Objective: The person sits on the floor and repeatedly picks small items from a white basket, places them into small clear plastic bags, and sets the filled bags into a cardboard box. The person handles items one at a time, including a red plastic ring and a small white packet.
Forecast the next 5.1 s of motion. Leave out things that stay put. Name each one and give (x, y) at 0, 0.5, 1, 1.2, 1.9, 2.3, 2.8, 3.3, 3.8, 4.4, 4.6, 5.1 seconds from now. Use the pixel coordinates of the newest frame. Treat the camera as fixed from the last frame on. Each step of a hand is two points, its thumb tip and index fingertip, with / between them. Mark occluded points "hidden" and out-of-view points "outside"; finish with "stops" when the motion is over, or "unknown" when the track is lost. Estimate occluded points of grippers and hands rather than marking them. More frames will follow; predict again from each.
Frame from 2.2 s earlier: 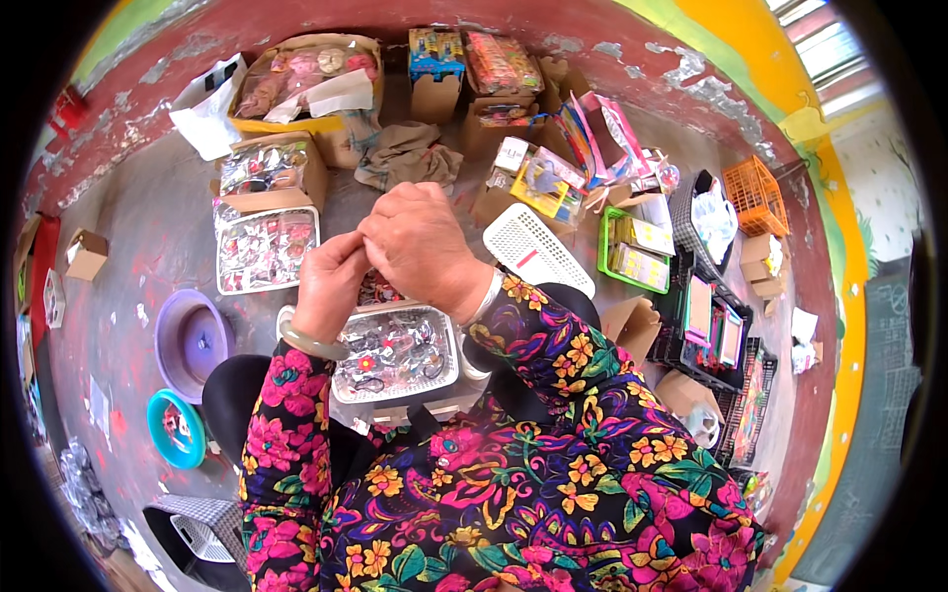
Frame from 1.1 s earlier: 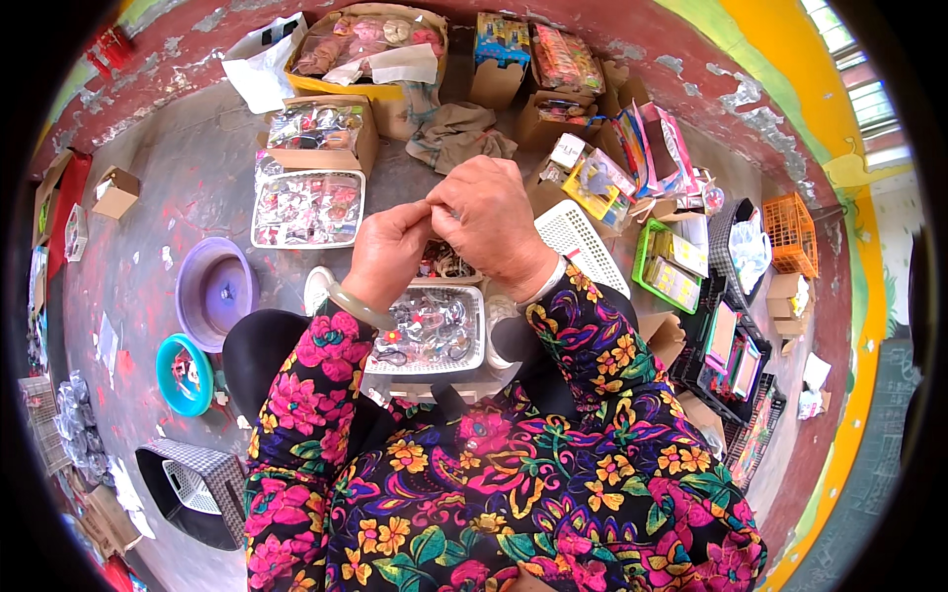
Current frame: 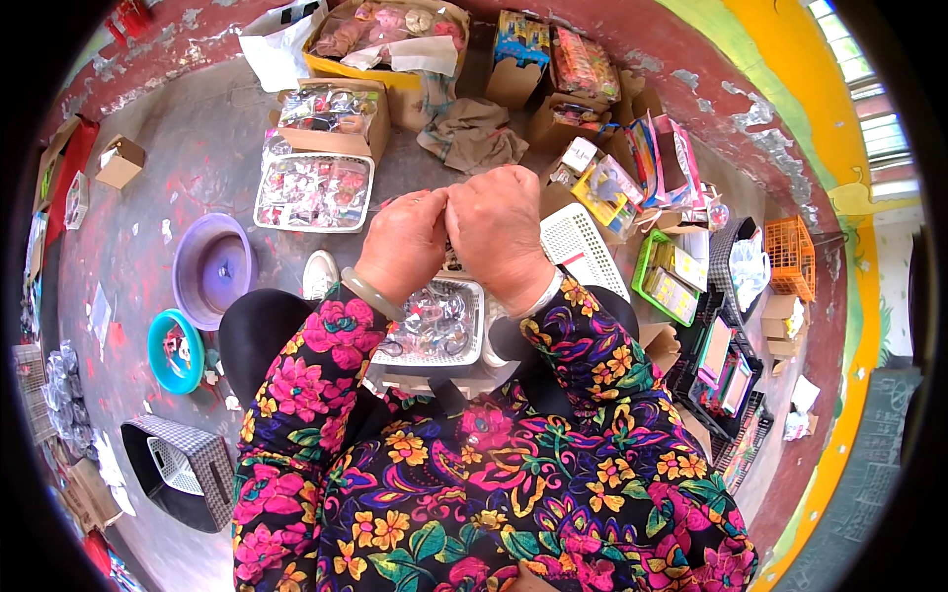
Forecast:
small clear bag with a black cherry hair tie: hidden hidden (455, 224) (457, 220) (442, 226) (454, 225) (441, 226) (430, 231) (448, 231) (452, 217) (435, 202) (454, 215)
thin red peel-off strip: (470, 183) (487, 184) (504, 185) (571, 206) hidden hidden hidden hidden hidden hidden hidden hidden
left hand: (441, 211)/(450, 197) (446, 201)/(454, 194) (436, 187)/(458, 189) (434, 186)/(454, 186) (416, 189)/(430, 188) (429, 188)/(443, 189) (414, 192)/(429, 191) (405, 195)/(417, 193) (423, 194)/(438, 194) (420, 178)/(444, 176) (405, 170)/(429, 166) (432, 192)/(438, 185)
right hand: (452, 203)/(462, 207) (464, 189)/(468, 191) (542, 182)/(534, 178) (608, 211)/(604, 205) (617, 399)/(615, 395) (609, 407)/(608, 401) (591, 415)/(593, 411) (596, 403)/(587, 409) (602, 410)/(592, 415) (529, 214)/(530, 189) (450, 192)/(446, 187) (471, 189)/(459, 192)

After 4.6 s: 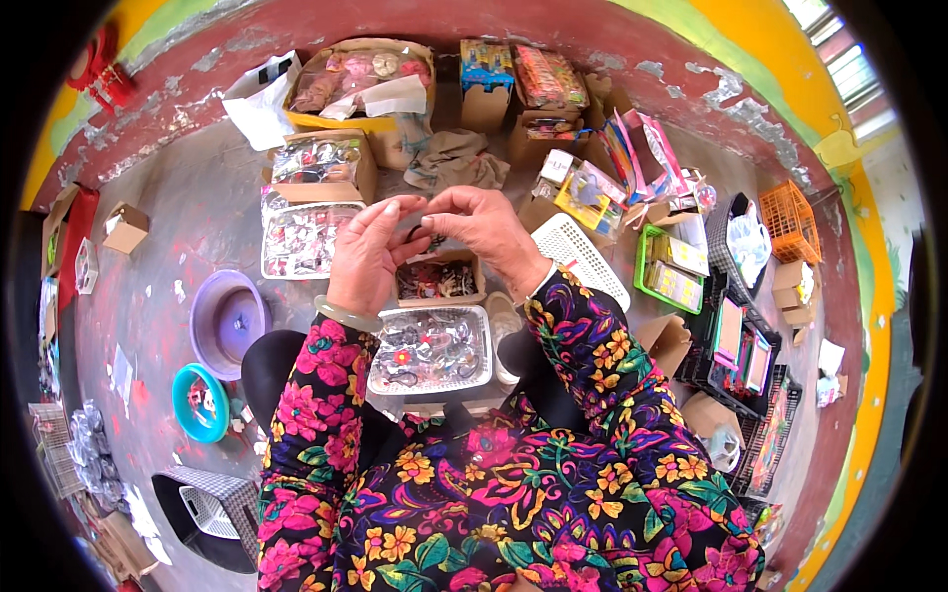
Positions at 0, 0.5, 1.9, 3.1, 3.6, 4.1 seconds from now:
small clear bag with a black cherry hair tie: (419, 231) (438, 240) (440, 251) stops
left hand: (387, 207)/(408, 200) (415, 223)/(421, 216) (408, 226)/(422, 221) (402, 221)/(416, 219) (410, 222)/(423, 217) (422, 232)/(435, 227)
right hand: (430, 220)/(428, 216) (449, 214)/(439, 218) (457, 219)/(447, 213) (456, 210)/(447, 199) (455, 211)/(448, 218) (445, 226)/(446, 228)

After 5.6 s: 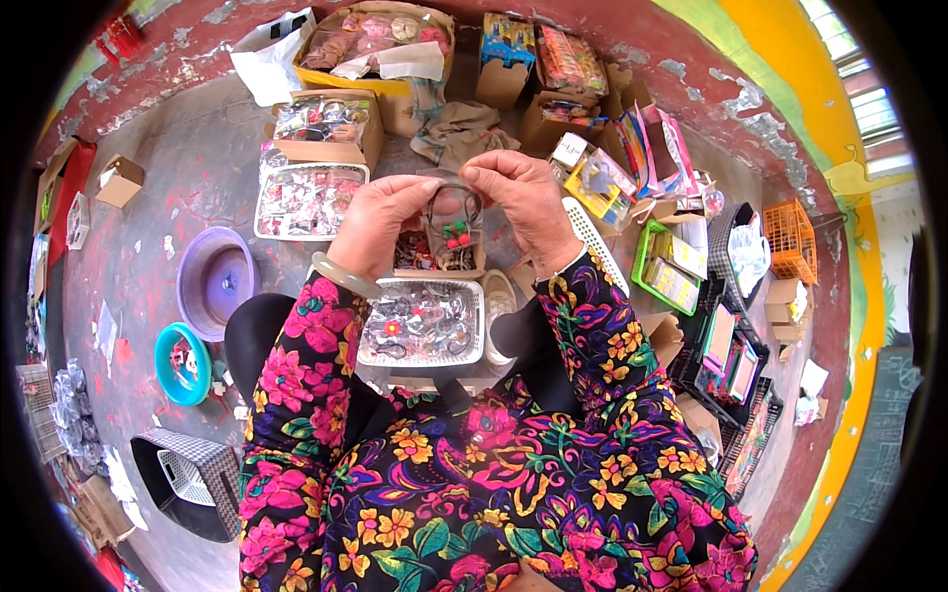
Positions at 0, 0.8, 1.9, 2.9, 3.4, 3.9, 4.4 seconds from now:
small clear bag with a black cherry hair tie: (453, 216) (453, 191) (451, 194) (452, 185) (455, 189) (450, 219) (454, 298)
left hand: (427, 181)/(446, 183) (432, 201)/(435, 196) (424, 194)/(430, 192) (427, 188)/(427, 184) (422, 192)/(426, 189) (432, 210)/(431, 206) (391, 190)/(396, 189)
right hand: (472, 171)/(467, 174) (480, 168)/(472, 178) (465, 177)/(456, 178) (469, 179)/(461, 181) (479, 183)/(472, 186) (470, 215)/(464, 214) (459, 292)/(458, 293)

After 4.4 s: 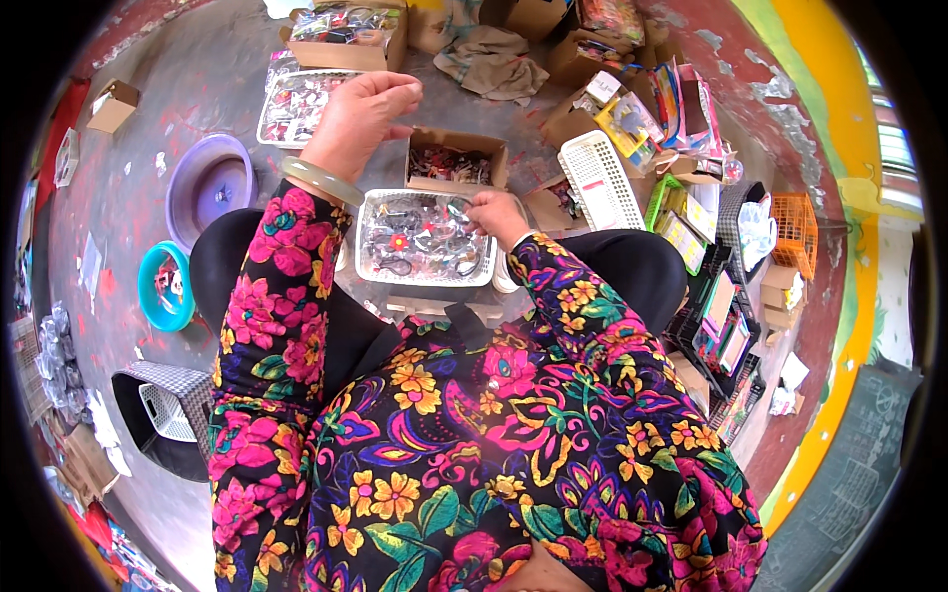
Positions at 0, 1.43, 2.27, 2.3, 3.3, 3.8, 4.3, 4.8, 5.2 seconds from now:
bundle of clear bags with red strips: (597, 200) (597, 200) (586, 191) (586, 190) (577, 117) (388, 224) (426, 241) (405, 250) (418, 242)
left hand: (414, 83)/(419, 85) outside outside outside (445, 210)/(462, 187) (375, 228)/(394, 213) (428, 269)/(439, 249) (400, 263)/(412, 231) (418, 224)/(432, 211)
right hand: (466, 211)/(465, 211) (676, 213)/(670, 207) (594, 203)/(599, 200) (594, 202)/(598, 199) (613, 150)/(601, 135) (420, 230)/(416, 206) (447, 191)/(428, 187) (420, 219)/(413, 217) (436, 200)/(447, 204)

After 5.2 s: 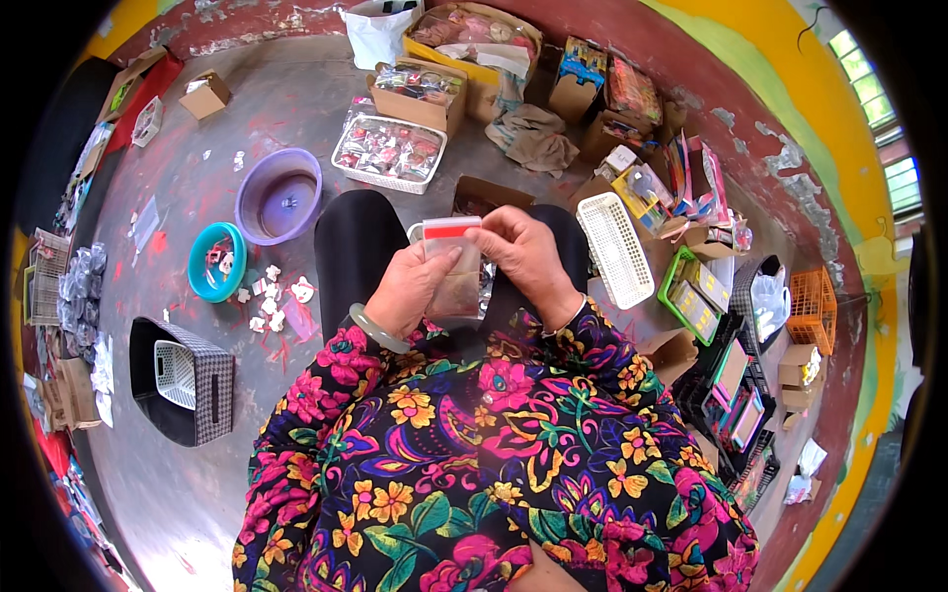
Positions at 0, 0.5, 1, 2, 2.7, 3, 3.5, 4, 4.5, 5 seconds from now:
bundle of clear bags with red strips: (453, 266) (454, 263) (455, 264) (453, 261) (458, 262) (459, 271) (468, 278) (470, 277) (456, 276) (491, 260)
single clear bag with a red strip: hidden hidden hidden hidden hidden hidden hidden (488, 258) (525, 243) (561, 305)
left hand: (455, 251)/(468, 245) (455, 253)/(464, 239) (456, 254)/(466, 240) (458, 257)/(468, 245) (469, 269)/(479, 261) (477, 287)/(478, 258) (478, 308)/(483, 266) (473, 312)/(488, 269) (464, 302)/(474, 262) (479, 281)/(498, 257)
right hand: (473, 232)/(481, 240) (471, 243)/(481, 248) (465, 250)/(478, 253) (466, 250)/(471, 243) (471, 270)/(464, 259) (470, 262)/(468, 252) (480, 249)/(480, 247) (496, 229)/(493, 234) (560, 201)/(550, 208) (518, 259)/(511, 244)

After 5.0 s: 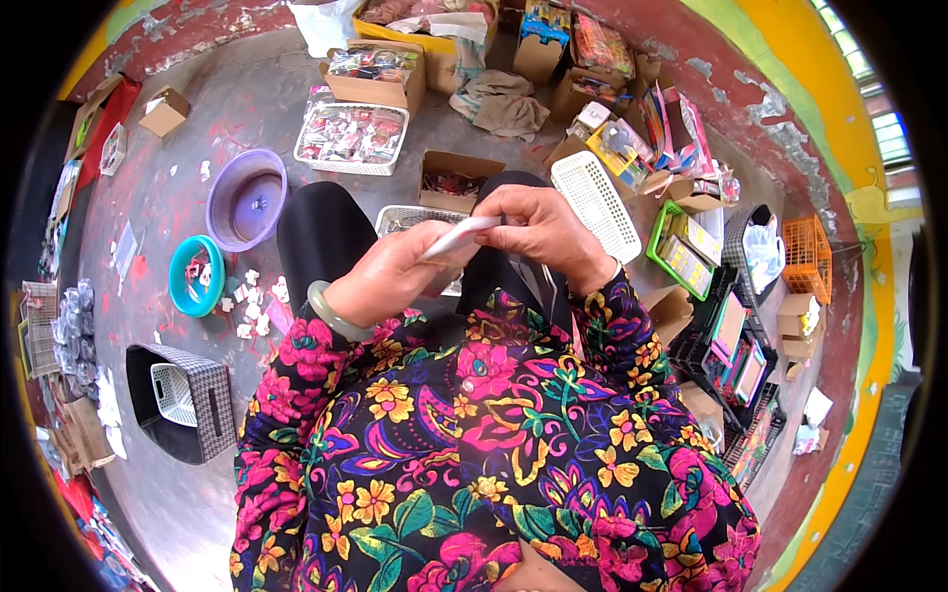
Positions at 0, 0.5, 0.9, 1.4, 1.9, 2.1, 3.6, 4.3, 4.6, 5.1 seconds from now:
bundle of clear bags with red strips: (458, 240) (490, 224) (550, 198) (549, 198) (506, 219) (502, 221) (588, 220) (597, 213) (607, 206) hidden
single clear bag with a red strip: (536, 281) (566, 293) (585, 268) (583, 283) (576, 313) (574, 312) hidden (608, 207) (467, 219) (447, 237)
left hand: (447, 265)/(465, 236) (433, 228)/(444, 213) (435, 212)/(438, 194) (446, 201)/(452, 188) (456, 209)/(458, 203) (459, 213)/(459, 210) (406, 207)/(419, 212) (416, 203)/(431, 210) (400, 213)/(428, 208) (407, 236)/(416, 239)
right hand: (484, 237)/(475, 222) (543, 223)/(533, 211) (587, 214)/(582, 209) (581, 222)/(577, 218) (539, 234)/(533, 233) (536, 235)/(530, 234) (591, 232)/(590, 239) (617, 195)/(604, 189) (506, 192)/(492, 191) (483, 214)/(475, 218)

